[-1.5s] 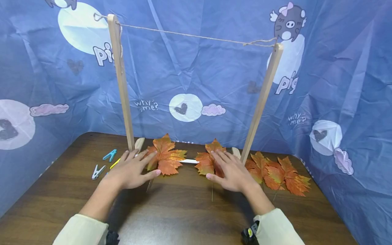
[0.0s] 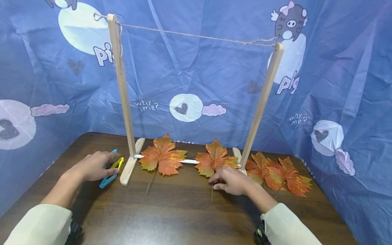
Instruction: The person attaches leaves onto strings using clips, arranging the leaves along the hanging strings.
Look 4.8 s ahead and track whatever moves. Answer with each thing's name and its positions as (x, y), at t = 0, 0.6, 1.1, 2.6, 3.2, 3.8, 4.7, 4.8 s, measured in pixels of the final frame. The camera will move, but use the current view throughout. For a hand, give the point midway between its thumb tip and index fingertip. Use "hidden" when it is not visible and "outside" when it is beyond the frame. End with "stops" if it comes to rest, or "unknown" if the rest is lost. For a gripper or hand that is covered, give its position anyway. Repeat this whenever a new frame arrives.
orange maple leaf: (214, 159) (213, 158) (212, 157) (214, 151) (218, 142) (220, 137) (229, 125) (228, 125)
yellow clothespin: (118, 163) (118, 163) (119, 162) (122, 148) (135, 144) (160, 127) (184, 100) (185, 97)
left hand: (123, 161) (125, 162) (121, 166) (122, 148) (141, 138) (163, 120) (186, 95) (187, 91)
right hand: (208, 182) (206, 181) (204, 176) (219, 131) (224, 120) (226, 111) (233, 97) (233, 96)

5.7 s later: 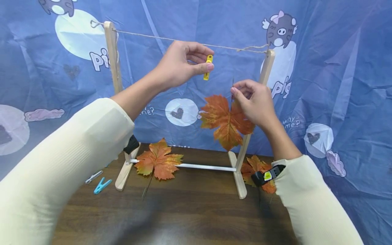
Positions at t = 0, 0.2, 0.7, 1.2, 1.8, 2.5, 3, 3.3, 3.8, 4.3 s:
orange maple leaf: (227, 122) (227, 119) (228, 111) (228, 108) (229, 108) (229, 108) (229, 107) (230, 106) (229, 101) (228, 101)
yellow clothespin: (208, 67) (217, 57) (231, 40) (238, 37) (240, 38) (239, 39) (238, 42) (239, 46) (241, 50) (243, 50)
left hand: (211, 64) (219, 54) (231, 37) (239, 31) (240, 32) (239, 31) (238, 33) (240, 38) (243, 42) (244, 43)
right hand: (228, 91) (228, 87) (231, 77) (233, 74) (233, 75) (232, 76) (233, 76) (233, 74) (235, 70) (235, 70)

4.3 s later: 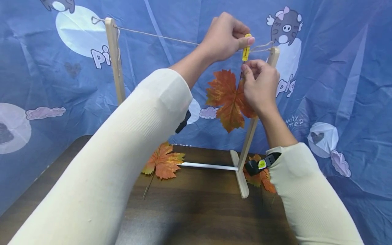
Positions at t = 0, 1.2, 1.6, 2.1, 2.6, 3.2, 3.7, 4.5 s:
yellow clothespin: (246, 48) (245, 45) (246, 48) (247, 45) (247, 46) (244, 40) (235, 39) (237, 46)
left hand: (247, 40) (246, 36) (247, 41) (248, 38) (249, 39) (245, 32) (236, 32) (238, 38)

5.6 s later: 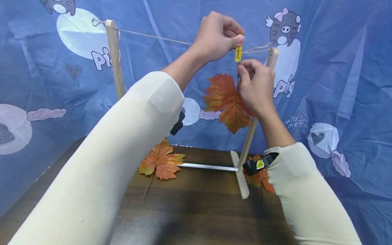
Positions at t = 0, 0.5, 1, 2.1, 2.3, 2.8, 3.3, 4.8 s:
left hand: (240, 41) (242, 40) (233, 36) (167, 99) (155, 117) (127, 152) (115, 156) (114, 159)
right hand: (234, 68) (234, 68) (238, 69) (192, 117) (183, 130) (166, 157) (153, 175) (147, 183)

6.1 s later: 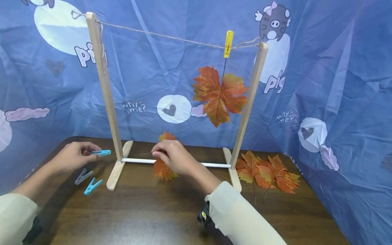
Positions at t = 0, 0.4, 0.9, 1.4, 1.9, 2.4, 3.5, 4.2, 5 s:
orange maple leaf: (165, 161) (164, 155) (172, 147) (182, 138) (190, 126) (195, 117) (200, 109) stops
light blue clothespin: (102, 152) (99, 148) (99, 140) (106, 136) (120, 123) (135, 97) (164, 43) (186, 25) (200, 34)
left hand: (105, 153) (101, 146) (104, 136) (109, 130) (124, 119) (139, 95) (169, 41) (189, 21) (201, 28)
right hand: (153, 152) (163, 138) (173, 122) (179, 109) (185, 94) (192, 83) (200, 75) stops

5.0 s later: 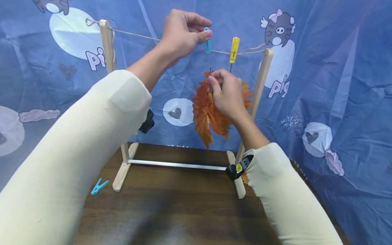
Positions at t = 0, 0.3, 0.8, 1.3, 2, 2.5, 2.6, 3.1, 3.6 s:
orange maple leaf: (208, 112) (206, 111) (208, 110) (209, 108) (209, 102) stops
light blue clothespin: (208, 41) (209, 45) (211, 51) stops
left hand: (208, 35) (211, 40) (213, 44) (214, 48) (213, 45) (206, 44) (202, 47) (174, 72) (140, 101)
right hand: (206, 80) (205, 79) (206, 77) (207, 73) (209, 73) (216, 75) (219, 76) (244, 86) (267, 113)

